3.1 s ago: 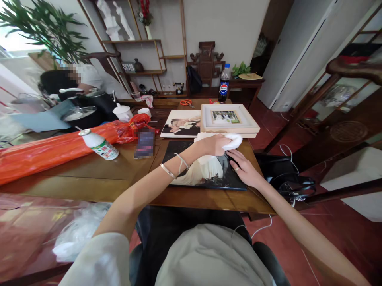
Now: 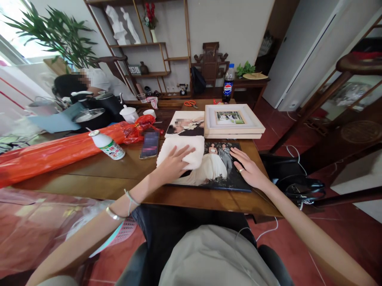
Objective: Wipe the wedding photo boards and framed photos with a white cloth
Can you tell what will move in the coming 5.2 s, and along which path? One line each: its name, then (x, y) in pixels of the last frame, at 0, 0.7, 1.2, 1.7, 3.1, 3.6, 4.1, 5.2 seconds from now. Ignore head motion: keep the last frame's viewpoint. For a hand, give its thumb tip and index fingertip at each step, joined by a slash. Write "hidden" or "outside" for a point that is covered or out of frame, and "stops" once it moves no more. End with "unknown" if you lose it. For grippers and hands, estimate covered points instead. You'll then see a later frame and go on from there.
white cloth: (181, 153) (186, 148) (198, 183) (200, 147) (223, 189) (212, 148) hidden (186, 187)
left hand: (186, 168)/(189, 168) (189, 162)/(193, 159) (206, 203)/(203, 203) (207, 158)/(210, 154) (241, 208)/(242, 194) (226, 154)/(225, 152) unknown

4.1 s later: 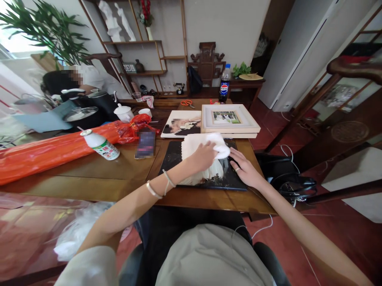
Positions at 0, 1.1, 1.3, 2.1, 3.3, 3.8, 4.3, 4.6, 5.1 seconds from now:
white cloth: hidden (182, 187) (177, 166) (170, 183) (195, 162) (200, 172) (204, 155) (206, 149) (219, 189)

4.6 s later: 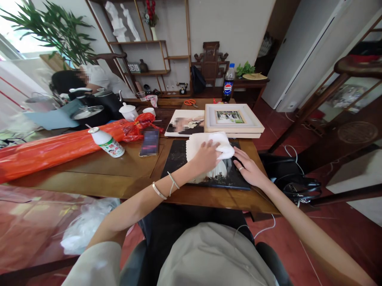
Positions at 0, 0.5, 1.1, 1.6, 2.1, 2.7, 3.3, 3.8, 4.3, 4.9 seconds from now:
white cloth: (209, 148) (223, 187) (213, 162) (206, 144) (222, 193) (204, 146) (204, 171) (196, 154) (203, 176) (191, 164)
left hand: (220, 158)/(219, 154) (240, 207)/(235, 197) unknown

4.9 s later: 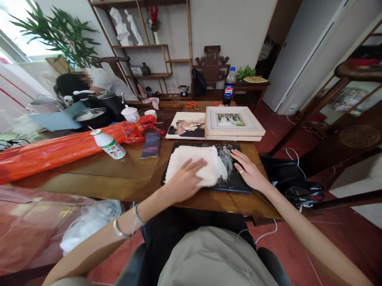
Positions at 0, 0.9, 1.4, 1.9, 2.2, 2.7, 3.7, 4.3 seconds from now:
white cloth: (192, 166) (182, 148) (178, 190) (179, 144) (185, 166) (195, 153) (211, 149) (209, 151)
left hand: (201, 185)/(200, 184) (188, 160)/(186, 160) (179, 214)/(174, 217) (187, 156)/(185, 155) (192, 185)/(190, 186) (202, 168)/(203, 165) (226, 159)/(224, 155) (223, 161)/(221, 157)

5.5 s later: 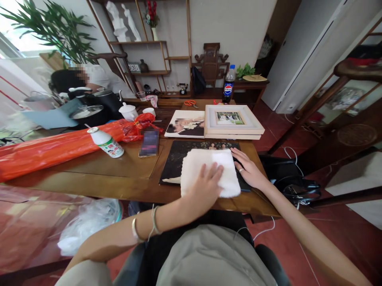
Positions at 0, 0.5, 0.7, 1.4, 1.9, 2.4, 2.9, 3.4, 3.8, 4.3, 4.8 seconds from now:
white cloth: (209, 172) (195, 155) (185, 146) (177, 165) (177, 151) (186, 176) (189, 156) (202, 162) (202, 166) (206, 154) (217, 144)
left hand: (219, 190)/(216, 189) (199, 169)/(202, 167) (191, 158)/(193, 156) (180, 181)/(181, 182) (181, 165)/(182, 164) (187, 196)/(186, 197) (196, 171)/(198, 169) (207, 180)/(208, 178) (210, 186)/(210, 184) (220, 164)/(216, 163) (232, 149)/(231, 149)

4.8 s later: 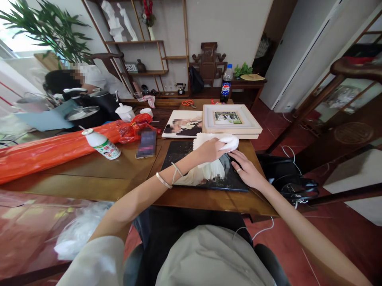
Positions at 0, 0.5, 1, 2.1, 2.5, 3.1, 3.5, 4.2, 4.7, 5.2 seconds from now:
white cloth: (215, 144) (218, 193) (215, 186) (198, 171) (191, 146) (201, 186) (180, 143) (181, 156) (173, 163) (169, 176)
left hand: (230, 149)/(229, 149) (235, 210)/(232, 193) (228, 202)/(227, 192) (204, 191)/(206, 190) (196, 159)/(199, 157) (204, 210)/(205, 208) (189, 154)/(188, 152) (184, 172)/(183, 173) (178, 181)/(177, 185) (172, 194)/(171, 203)

